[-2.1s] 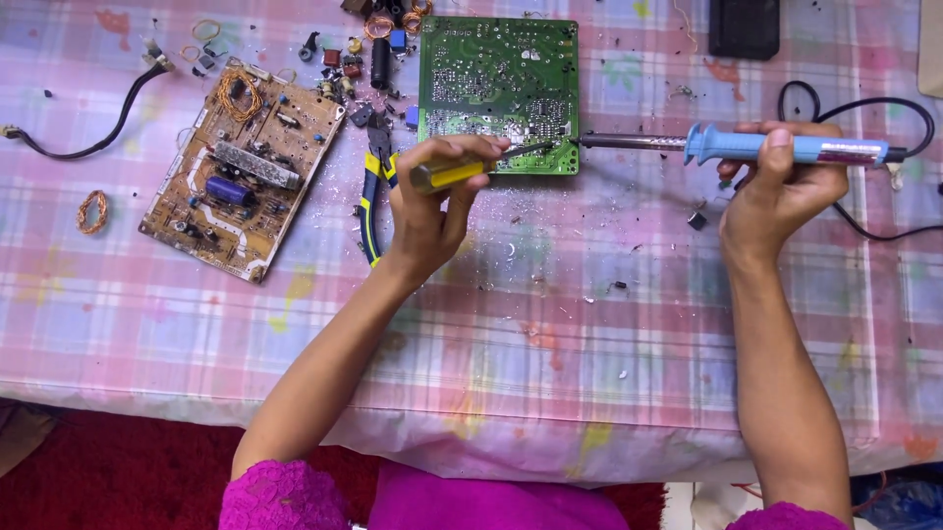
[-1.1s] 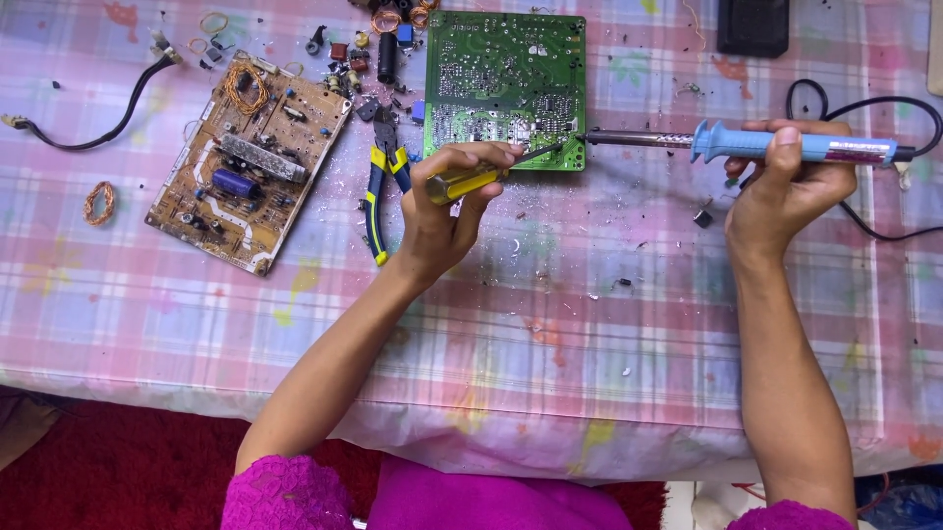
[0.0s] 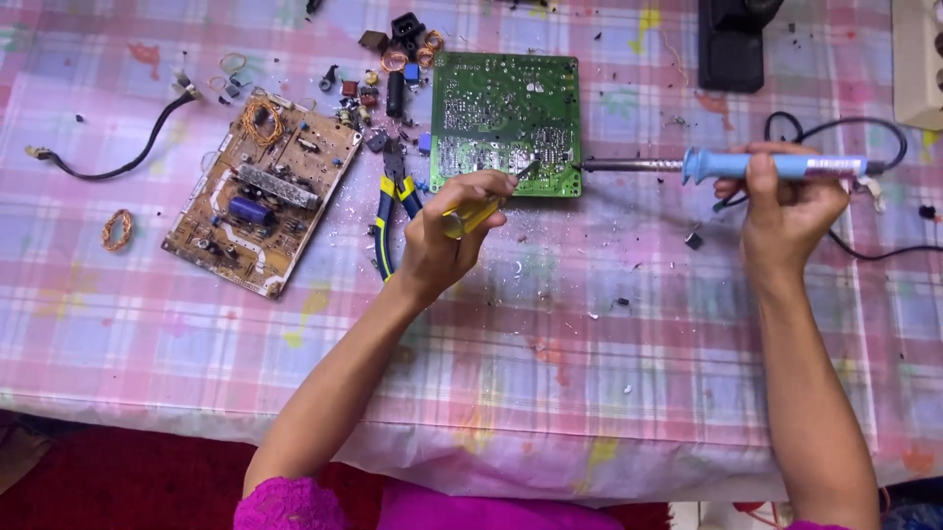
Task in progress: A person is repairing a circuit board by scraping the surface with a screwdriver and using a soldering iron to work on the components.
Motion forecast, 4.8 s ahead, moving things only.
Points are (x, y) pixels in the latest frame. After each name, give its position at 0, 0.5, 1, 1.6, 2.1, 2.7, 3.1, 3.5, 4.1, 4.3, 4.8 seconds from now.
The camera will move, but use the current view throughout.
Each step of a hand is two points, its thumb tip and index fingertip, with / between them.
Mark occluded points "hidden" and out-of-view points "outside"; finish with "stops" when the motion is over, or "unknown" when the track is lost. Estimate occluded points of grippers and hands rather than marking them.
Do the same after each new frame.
blue soldering iron: (725, 165) (714, 173) (713, 181) (709, 185) (698, 149) (715, 157) (709, 163) (704, 162) (688, 103) (673, 85) (640, 74)
yellow-handled screwdriver: (489, 203) (497, 208) (505, 219) (510, 221) (511, 219) (471, 189) (474, 191) (475, 193) (470, 187) stops
left hand: (501, 215)/(480, 201) (515, 226)/(496, 212) (520, 234)/(501, 216) (523, 237)/(504, 217) (527, 232)/(504, 215) (489, 200)/(473, 179) (494, 198)/(475, 178) (495, 198)/(476, 179) (490, 196)/(471, 174) stops
right hand: (758, 153)/(756, 154) (738, 169)/(750, 167) (738, 170)/(748, 177) (731, 179)/(743, 180) (712, 126)/(727, 133) (733, 141)/(746, 144) (732, 146)/(744, 147) (728, 146)/(742, 146) (682, 78)/(698, 79) (658, 72)/(664, 69) (633, 57)/(642, 62)

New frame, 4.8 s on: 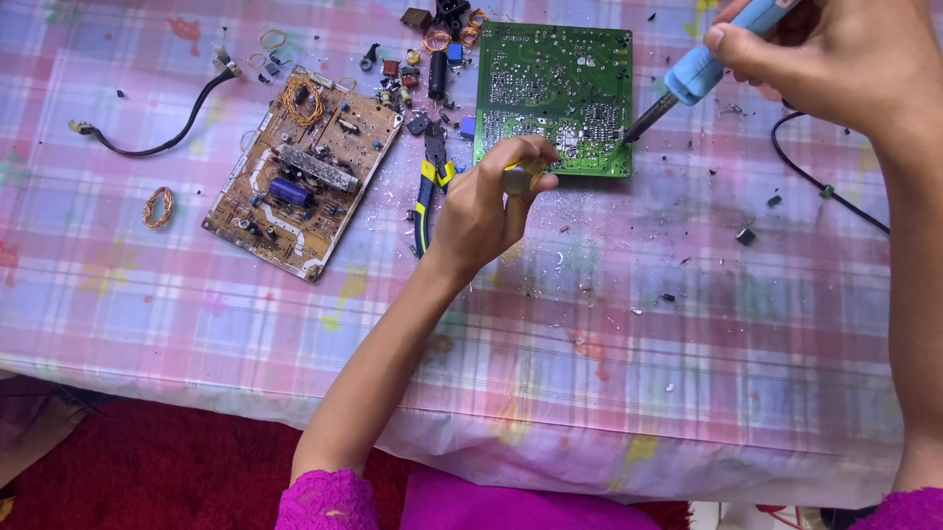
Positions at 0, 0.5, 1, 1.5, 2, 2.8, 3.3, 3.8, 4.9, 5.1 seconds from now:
blue soldering iron: (719, 53) (730, 57) (725, 57) (722, 52) (718, 54) (798, 104) (793, 136) (789, 141) stops
right hand: (714, 33)/(722, 39) (725, 36)/(736, 33) (718, 41)/(726, 45) (722, 25)/(728, 36) (712, 47)/(715, 47) (827, 71)/(839, 86) (828, 115)/(829, 130) (827, 120)/(830, 136) (823, 120)/(826, 131) (821, 124)/(836, 131)

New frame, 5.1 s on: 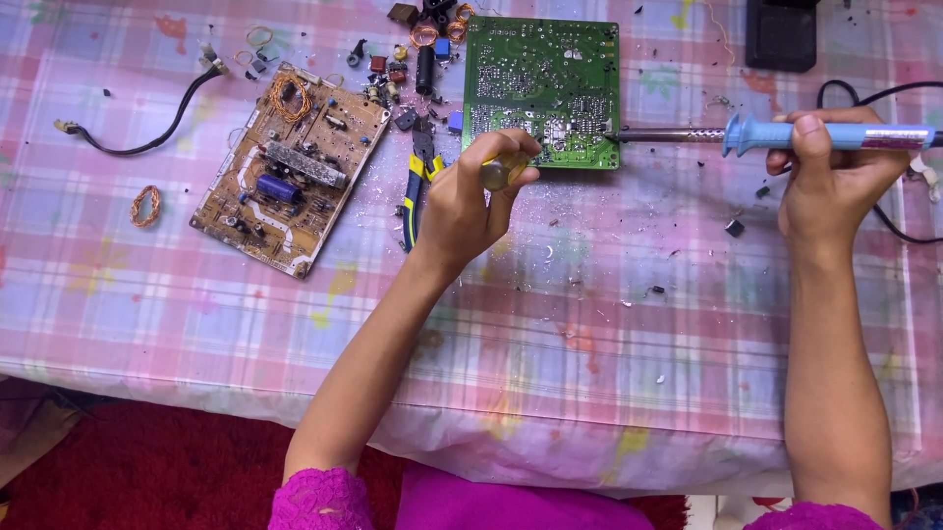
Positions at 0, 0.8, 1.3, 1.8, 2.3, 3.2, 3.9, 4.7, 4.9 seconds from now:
blue soldering iron: (766, 134) (768, 136) (768, 126) (762, 70) (738, 57) (730, 52) (722, 46) (714, 50) (715, 52)
right hand: (804, 114)/(819, 121) (805, 114)/(818, 125) (805, 97)/(807, 112) (749, 58)/(759, 48) (730, 45)/(740, 37) (723, 42)/(736, 26) (715, 33)/(726, 25) (701, 41)/(711, 36) (704, 43)/(712, 38)

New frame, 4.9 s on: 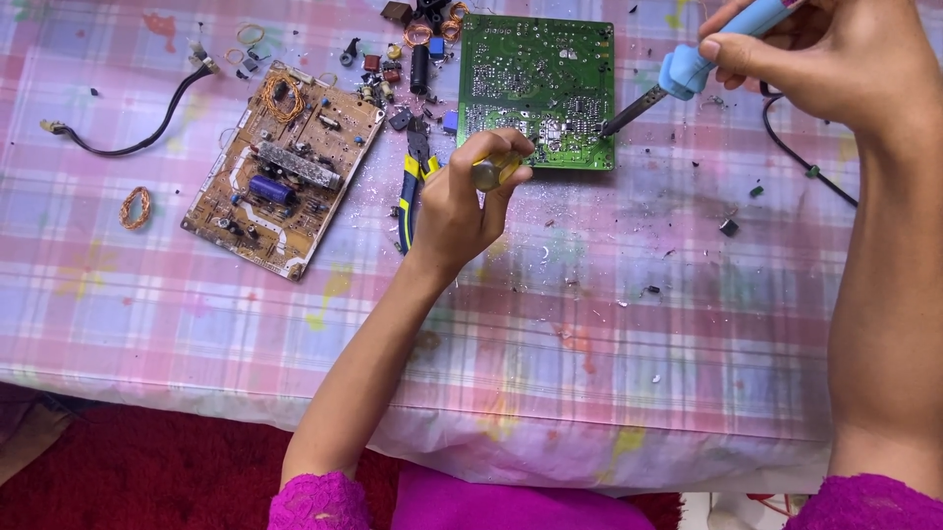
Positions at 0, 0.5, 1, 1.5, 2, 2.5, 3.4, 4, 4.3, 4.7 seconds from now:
blue soldering iron: (710, 52) (706, 50) (720, 56) (765, 126) (763, 128) (758, 132) (765, 146) (764, 145) (770, 96) (731, 50)
right hand: (700, 43)/(708, 38) (698, 45)/(704, 39) (720, 36)/(732, 38) (795, 104)/(799, 122) (801, 106)/(803, 125) (792, 111)/(793, 126) (796, 133)/(795, 144) (794, 132)/(793, 141) (793, 72)/(813, 76) (739, 26)/(750, 30)

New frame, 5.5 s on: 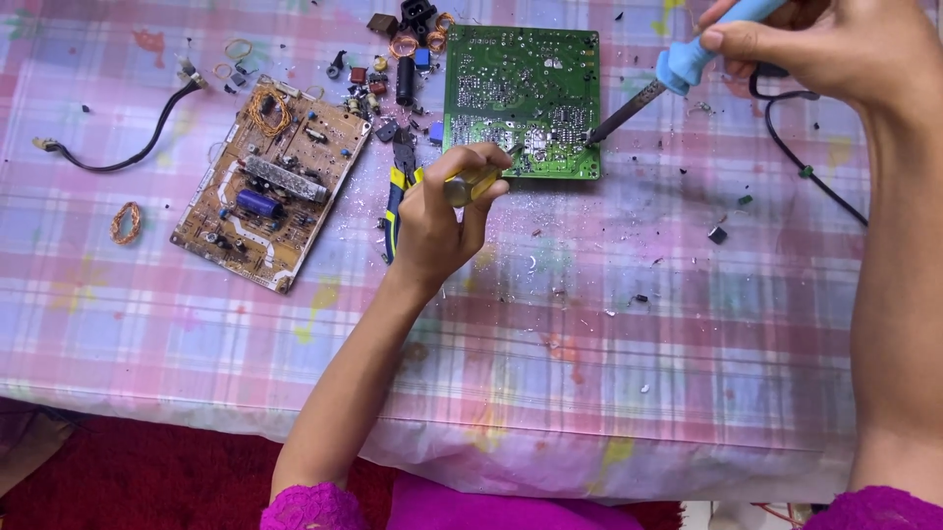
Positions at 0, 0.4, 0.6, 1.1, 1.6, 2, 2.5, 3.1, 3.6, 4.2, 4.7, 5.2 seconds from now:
blue soldering iron: (704, 47) (701, 52) (701, 46) (696, 45) (725, 62) outside (876, 0) (834, 36) stops
yellow-handled screwdriver: (480, 178) (482, 177) (481, 178) (481, 177) (477, 175) (476, 175) (472, 184) (543, 248) (613, 227) (692, 203) (667, 161) (692, 124)
left hand: (499, 185)/(476, 162) (500, 185)/(476, 165) (498, 185)/(477, 164) (496, 186)/(475, 164) (492, 181)/(471, 161) (488, 179)/(467, 163) (488, 186)/(464, 169) (558, 245)/(558, 250) (520, 187)/(533, 156) (441, 156)/(464, 144) (474, 153)/(430, 95) (476, 155)/(423, 94)
right hand: (700, 38)/(704, 31) (701, 42)/(700, 35) (696, 41)/(698, 39) (693, 34)/(694, 31) (733, 36)/(743, 38) outside outside (657, 206)/(622, 199) (708, 144)/(688, 167) (653, 197)/(613, 169) (634, 172)/(599, 154) (631, 131)/(584, 144)

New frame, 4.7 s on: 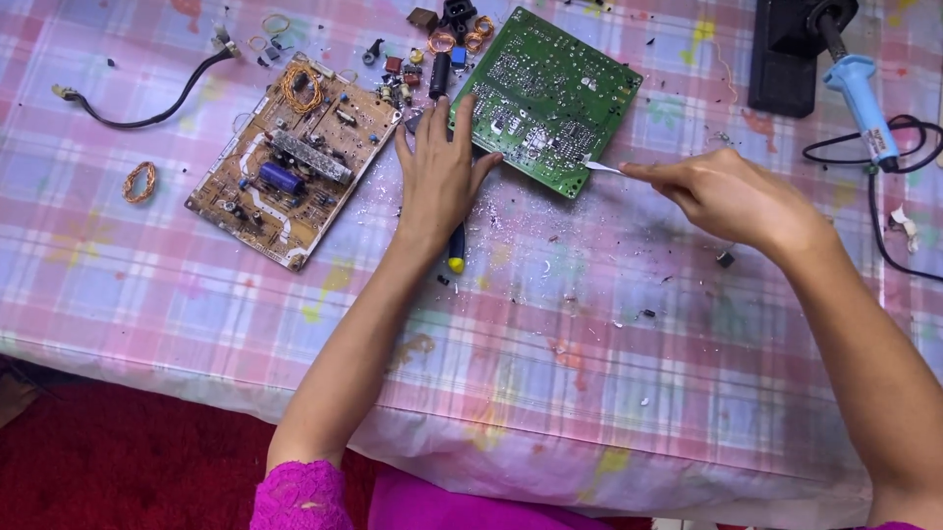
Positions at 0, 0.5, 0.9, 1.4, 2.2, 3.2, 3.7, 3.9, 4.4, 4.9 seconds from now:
yellow-handled screwdriver: (693, 183) (722, 150) (713, 158) (702, 156) (692, 154) (717, 186) (755, 188) (748, 181) (728, 167) (733, 149)
green circuit board: (547, 102) (544, 102) (536, 96) (536, 98) (535, 98) (536, 106) (558, 132) (551, 150) (553, 182) (543, 181)
left hand: (503, 155)/(468, 93) (505, 157)/(461, 92) (500, 155)/(459, 98) (504, 155)/(461, 95) (504, 159)/(458, 99) (510, 163)/(464, 105) (519, 210)/(526, 212) (557, 233)/(550, 235) (605, 267)/(597, 271) (600, 251)/(596, 263)
right hand: (660, 190)/(626, 169) (663, 150)/(613, 158) (668, 164)/(618, 158) (653, 157)/(613, 167) (651, 156)/(614, 159) (653, 176)/(622, 161) (703, 173)/(672, 145) (694, 169)/(665, 144) (668, 162)/(643, 135) (664, 149)/(640, 139)

